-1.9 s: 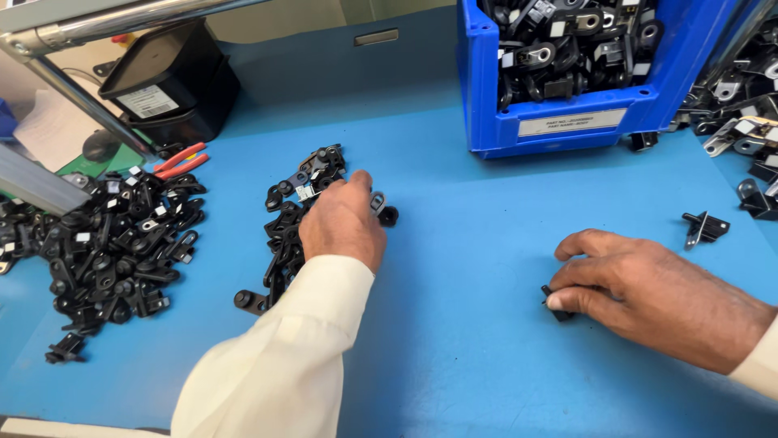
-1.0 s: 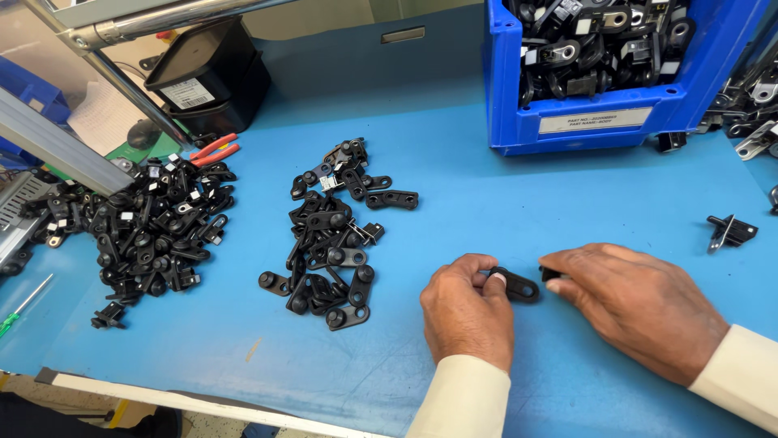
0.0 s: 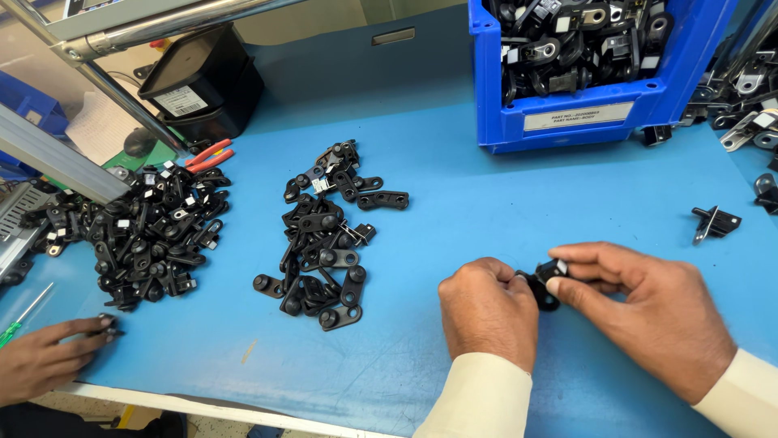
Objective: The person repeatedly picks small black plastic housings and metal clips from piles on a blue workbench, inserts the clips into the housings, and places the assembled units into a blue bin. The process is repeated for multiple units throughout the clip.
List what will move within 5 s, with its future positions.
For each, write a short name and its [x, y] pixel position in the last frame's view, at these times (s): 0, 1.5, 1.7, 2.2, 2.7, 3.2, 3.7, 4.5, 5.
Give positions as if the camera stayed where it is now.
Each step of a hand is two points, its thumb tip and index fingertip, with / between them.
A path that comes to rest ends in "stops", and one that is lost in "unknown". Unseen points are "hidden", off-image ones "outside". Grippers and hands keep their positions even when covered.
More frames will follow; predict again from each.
black oval housing: [540, 293] [544, 274] [549, 270] [552, 282] [592, 287] [577, 300] [579, 296] [584, 305] [609, 325]
metal clip with black and white block: [552, 271] [559, 272] [564, 269] [566, 277] [583, 290] [579, 295] [584, 294] [587, 302] [611, 327]
left hand: [515, 279]/[513, 279] [557, 292]/[528, 260] [558, 285]/[533, 259] [565, 301]/[547, 266] [612, 312]/[589, 272] [602, 317]/[576, 279] [598, 315]/[575, 275] [600, 322]/[577, 284] [644, 356]/[614, 309]
right hand: [561, 288]/[561, 255] [568, 276]/[565, 267] [572, 265]/[570, 270] [571, 274]/[571, 275] [600, 288]/[611, 310] [601, 295]/[592, 320] [602, 293]/[596, 305] [622, 322]/[614, 330] [639, 332]/[625, 350]

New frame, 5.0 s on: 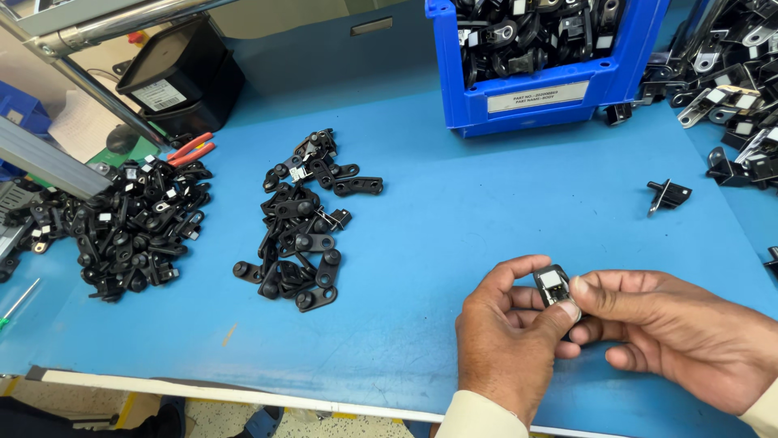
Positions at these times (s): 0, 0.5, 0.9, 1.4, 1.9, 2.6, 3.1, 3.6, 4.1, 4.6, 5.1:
black oval housing: [553, 286] [561, 281] [579, 282] [585, 282] [563, 264] [598, 277] [596, 273] [581, 268] [573, 253] [581, 251] [590, 271]
metal clip with black and white block: [554, 287] [566, 288] [577, 282] [582, 282] [554, 260] [598, 280] [603, 277] [589, 271] [579, 256] [581, 251] [590, 262]
left hand: [572, 307]/[551, 268] [578, 306]/[561, 264] [597, 301]/[575, 261] [603, 301]/[584, 265] [582, 272]/[543, 252] [599, 253]/[592, 249] [599, 261]/[588, 252] [577, 249]/[562, 248] [573, 246]/[553, 243] [566, 245]/[557, 259] [596, 286]/[573, 251]
right hand: [584, 293]/[574, 311] [596, 296]/[594, 294] [614, 304]/[604, 315] [617, 299]/[605, 313] [651, 285]/[635, 286] [632, 285]/[616, 297] [632, 273]/[615, 291] [610, 277]/[599, 260] [611, 259]/[591, 270] [612, 254]/[594, 279] [623, 253]/[607, 264]

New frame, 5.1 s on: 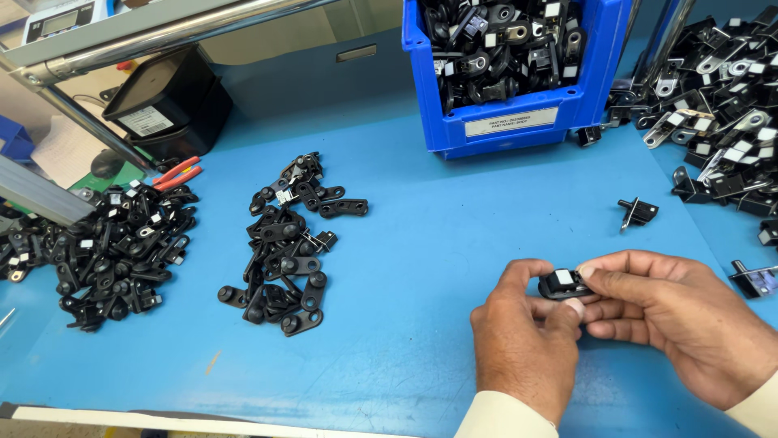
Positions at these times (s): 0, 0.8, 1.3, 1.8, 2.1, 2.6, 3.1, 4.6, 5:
black oval housing: [565, 288] [523, 69] hidden hidden hidden hidden hidden hidden hidden
metal clip with black and white block: [565, 280] [523, 67] hidden hidden hidden hidden hidden hidden hidden
black oval housing: [314, 291] [314, 291] [314, 291] [314, 291] [314, 291] [314, 291] [314, 291] [471, 280] [483, 286]
metal clip with black and white block: [637, 213] [637, 213] [637, 213] [637, 213] [637, 213] hidden hidden [598, 216] [599, 229]
left hand: [569, 304]/[547, 270] [501, 295]/[492, 268] [461, 314]/[471, 300] [452, 320]/[462, 303] [442, 315]/[453, 304] [377, 326]/[378, 313] [247, 355]/[243, 343] [446, 274]/[433, 265] [458, 271]/[454, 271]
right hand: [596, 270]/[583, 281] [547, 71]/[544, 64] unknown

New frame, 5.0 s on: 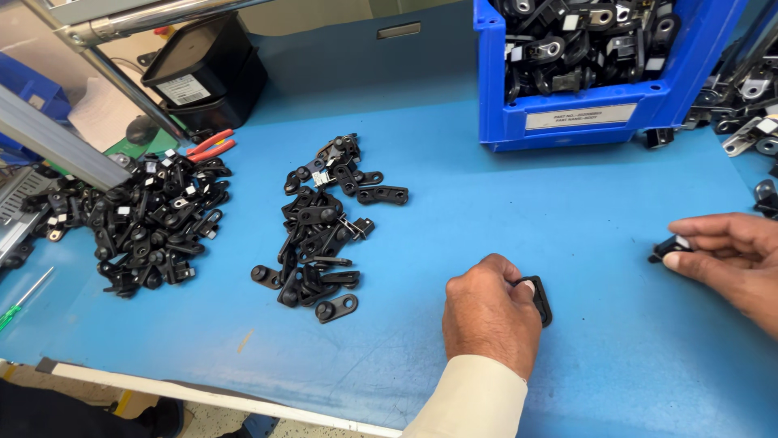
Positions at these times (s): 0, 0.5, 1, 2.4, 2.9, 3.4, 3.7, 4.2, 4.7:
black oval housing: [539, 299] [570, 300] [601, 310] [621, 300] [607, 277] [611, 274] [644, 291] [657, 321] [659, 330]
metal clip with black and white block: [671, 248] [689, 270] [673, 275] [644, 286] [658, 271] [683, 270] [697, 296] [742, 332] [756, 343]
left hand: [525, 287]/[518, 285] [555, 285]/[548, 289] [578, 294]/[577, 303] [635, 299]/[624, 288] [628, 290]/[614, 273] [650, 295]/[627, 265] [702, 321]/[669, 283] [735, 354]/[680, 308] [736, 362]/[680, 315]
right hand: [670, 263]/[671, 231] [694, 283]/[693, 251] [667, 293]/[671, 268] [646, 289]/[640, 279] [657, 273]/[642, 273] [662, 279]/[659, 290] [676, 298]/[678, 321] [691, 316]/[684, 339] [696, 321]/[704, 349]

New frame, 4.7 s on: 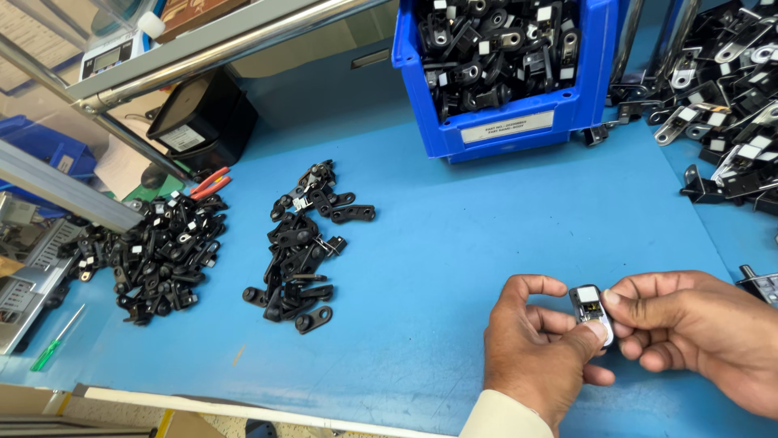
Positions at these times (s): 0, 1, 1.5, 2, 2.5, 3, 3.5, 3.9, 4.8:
black oval housing: [588, 310] [593, 310] [589, 297] [592, 291] [551, 286] [509, 280] [442, 288] [455, 275] [464, 258]
metal clip with black and white block: [591, 308] [598, 310] [594, 303] [588, 288] [551, 288] [512, 281] [440, 288] [462, 275] [466, 258]
left hand: [596, 328]/[561, 292] [591, 328]/[589, 294] [586, 324]/[580, 286] [601, 311]/[582, 274] [562, 304]/[542, 275] [517, 302]/[495, 278] [452, 292]/[417, 281] [457, 270]/[451, 260] [446, 254]/[449, 255]
right hand: [609, 299]/[618, 323] [632, 305]/[630, 328] [621, 304]/[615, 299] [619, 302]/[615, 317] [596, 308]/[581, 291] [543, 292]/[537, 305] [473, 285]/[472, 290] [490, 271]/[491, 283] [512, 254]/[503, 261]

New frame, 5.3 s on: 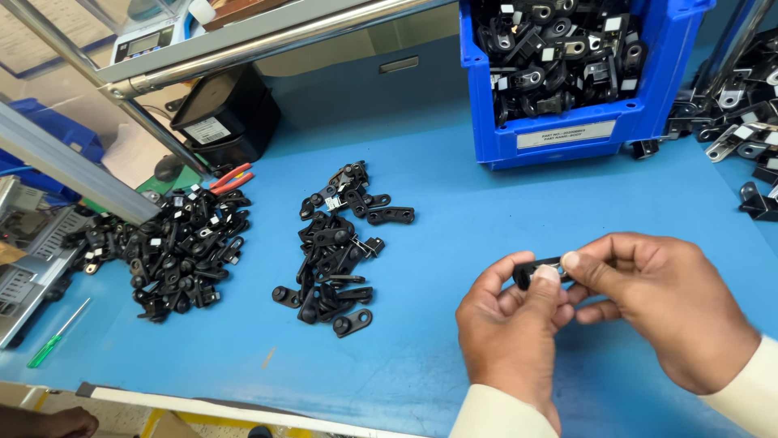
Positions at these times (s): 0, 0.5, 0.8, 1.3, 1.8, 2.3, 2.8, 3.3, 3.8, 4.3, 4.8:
black oval housing: [539, 270] [491, 266] [472, 254] [471, 268] [475, 298] [559, 271] [610, 17] hidden hidden hidden hidden
metal clip with black and white block: [546, 270] [498, 269] [475, 257] [471, 265] [483, 296] [564, 266] [600, 21] hidden hidden hidden hidden
left hand: [544, 261]/[532, 256] [491, 264]/[480, 252] [473, 258]/[463, 241] [450, 280]/[448, 257] [447, 298]/[457, 283] [549, 275]/[545, 259] [540, 330]/[547, 312] [515, 332]/[524, 314] [512, 330]/[520, 314] [513, 331]/[521, 314] [363, 256]/[361, 239]
right hand: [574, 257]/[568, 267] [520, 271]/[513, 276] [512, 266]/[506, 261] [509, 266]/[505, 269] [512, 298]/[503, 309] [603, 270]/[588, 283] [649, 15]/outside [624, 51]/[628, 43] [627, 36]/[629, 27] [597, 39]/[596, 27] unknown

